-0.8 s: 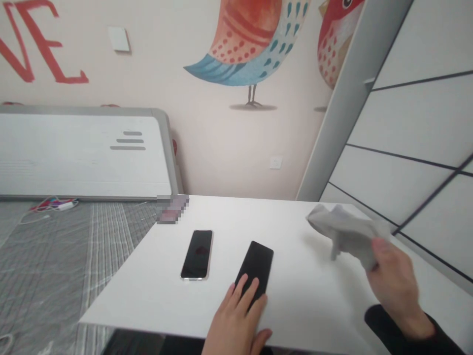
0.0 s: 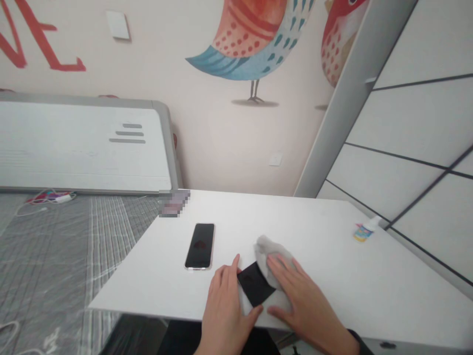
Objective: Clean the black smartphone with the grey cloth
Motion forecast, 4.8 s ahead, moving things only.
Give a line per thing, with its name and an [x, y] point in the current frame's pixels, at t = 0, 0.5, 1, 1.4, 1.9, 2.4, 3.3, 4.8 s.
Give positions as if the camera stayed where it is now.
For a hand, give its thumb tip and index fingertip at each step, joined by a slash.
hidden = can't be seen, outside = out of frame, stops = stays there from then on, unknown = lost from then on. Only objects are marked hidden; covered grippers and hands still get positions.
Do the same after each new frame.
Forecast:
grey cleaning cloth: [272, 262] [252, 279] [246, 272] [252, 278] [252, 278] [261, 279] [257, 268] [256, 285]
black smartphone with a silver back: [260, 280] [265, 267] [265, 264] [268, 272] [269, 265] [276, 268] stops
left hand: [247, 303]/[238, 258] [242, 300]/[235, 258] [245, 298]/[233, 255] [245, 315]/[242, 265] [253, 303]/[245, 257] [252, 305]/[242, 250] [251, 306]/[242, 253] [246, 308]/[242, 255]
right hand: [264, 312]/[263, 263] [249, 328]/[242, 280] [246, 336]/[239, 279] outside/[247, 277] [241, 332]/[248, 267] [266, 339]/[256, 277] [251, 315]/[255, 260] [250, 343]/[249, 279]

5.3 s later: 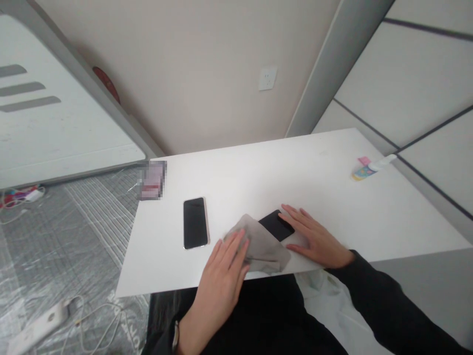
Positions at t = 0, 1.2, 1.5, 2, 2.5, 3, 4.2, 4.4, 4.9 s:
grey cleaning cloth: [256, 247] [261, 240] [250, 247] [256, 240] [276, 238] [252, 241] [263, 230] [252, 235] [249, 233]
black smartphone with a silver back: [272, 229] [281, 226] [272, 230] [278, 226] [276, 225] [274, 224] [271, 218] stops
left hand: [244, 264]/[250, 241] [267, 251]/[279, 230] [252, 262]/[264, 238] [260, 253]/[273, 229] [280, 248]/[290, 228] [255, 254]/[268, 230] [268, 242]/[277, 229] [257, 245]/[265, 231] [255, 244]/[262, 231]
right hand: [286, 241]/[278, 214] [278, 236]/[268, 201] [276, 242]/[266, 204] [275, 236]/[266, 200] [276, 228]/[268, 196] [270, 237]/[264, 198] [263, 217]/[260, 205] stops

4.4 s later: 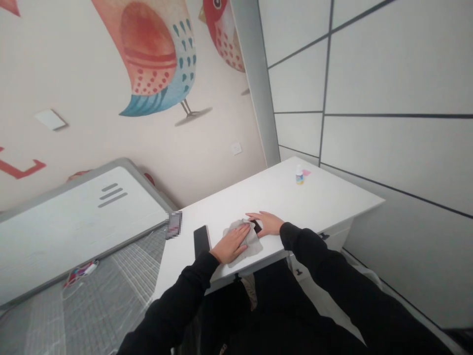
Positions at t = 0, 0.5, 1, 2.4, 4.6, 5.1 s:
black smartphone with a silver back: [256, 227] [255, 227] [253, 230] hidden hidden [246, 237]

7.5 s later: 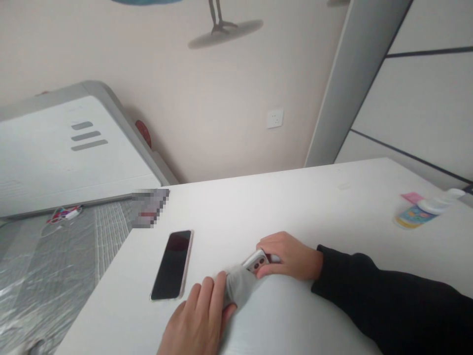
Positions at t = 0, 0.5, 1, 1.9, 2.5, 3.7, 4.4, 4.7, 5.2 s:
grey cleaning cloth: [236, 287] [251, 265] [226, 293] [235, 282] [214, 297] [225, 294] [231, 309] [244, 281] [229, 295]
black smartphone with a silver back: [251, 268] [261, 268] [245, 281] [254, 278] [239, 284] [245, 280] [250, 276] [263, 266] [243, 283]
left hand: [222, 299]/[222, 277] [253, 273]/[245, 251] [226, 308]/[215, 275] [241, 288]/[233, 263] [216, 307]/[208, 280] [230, 291]/[227, 265] [231, 334]/[243, 292] [235, 303]/[257, 268] [208, 309]/[220, 309]
right hand: [250, 275]/[265, 269] [254, 270]/[265, 267] [250, 280]/[259, 272] [253, 284]/[263, 273] [253, 284]/[262, 274] [254, 273]/[244, 259] [255, 265]/[247, 260] [256, 278]/[257, 270] [253, 278]/[263, 271]

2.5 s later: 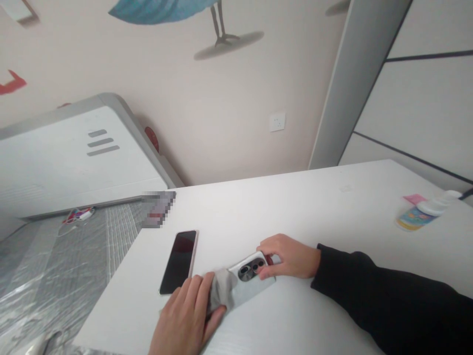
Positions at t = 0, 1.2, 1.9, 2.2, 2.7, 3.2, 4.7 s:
grey cleaning cloth: [219, 292] [229, 291] [234, 303] [247, 278] [232, 291] [262, 259] [234, 297]
black smartphone with a silver back: [242, 281] [248, 277] [253, 273] [265, 264] [246, 280] [231, 283] [265, 295]
left hand: [220, 301]/[213, 277] [234, 288]/[231, 263] [235, 326]/[245, 286] [238, 298]/[259, 266] [213, 304]/[225, 304] [240, 277]/[251, 256] [244, 319]/[243, 284]
right hand: [255, 281]/[265, 272] [257, 271]/[246, 257] [257, 263]/[249, 259] [258, 274]/[260, 269] [255, 275]/[265, 270] [255, 271]/[266, 269] [253, 321]/[270, 306]

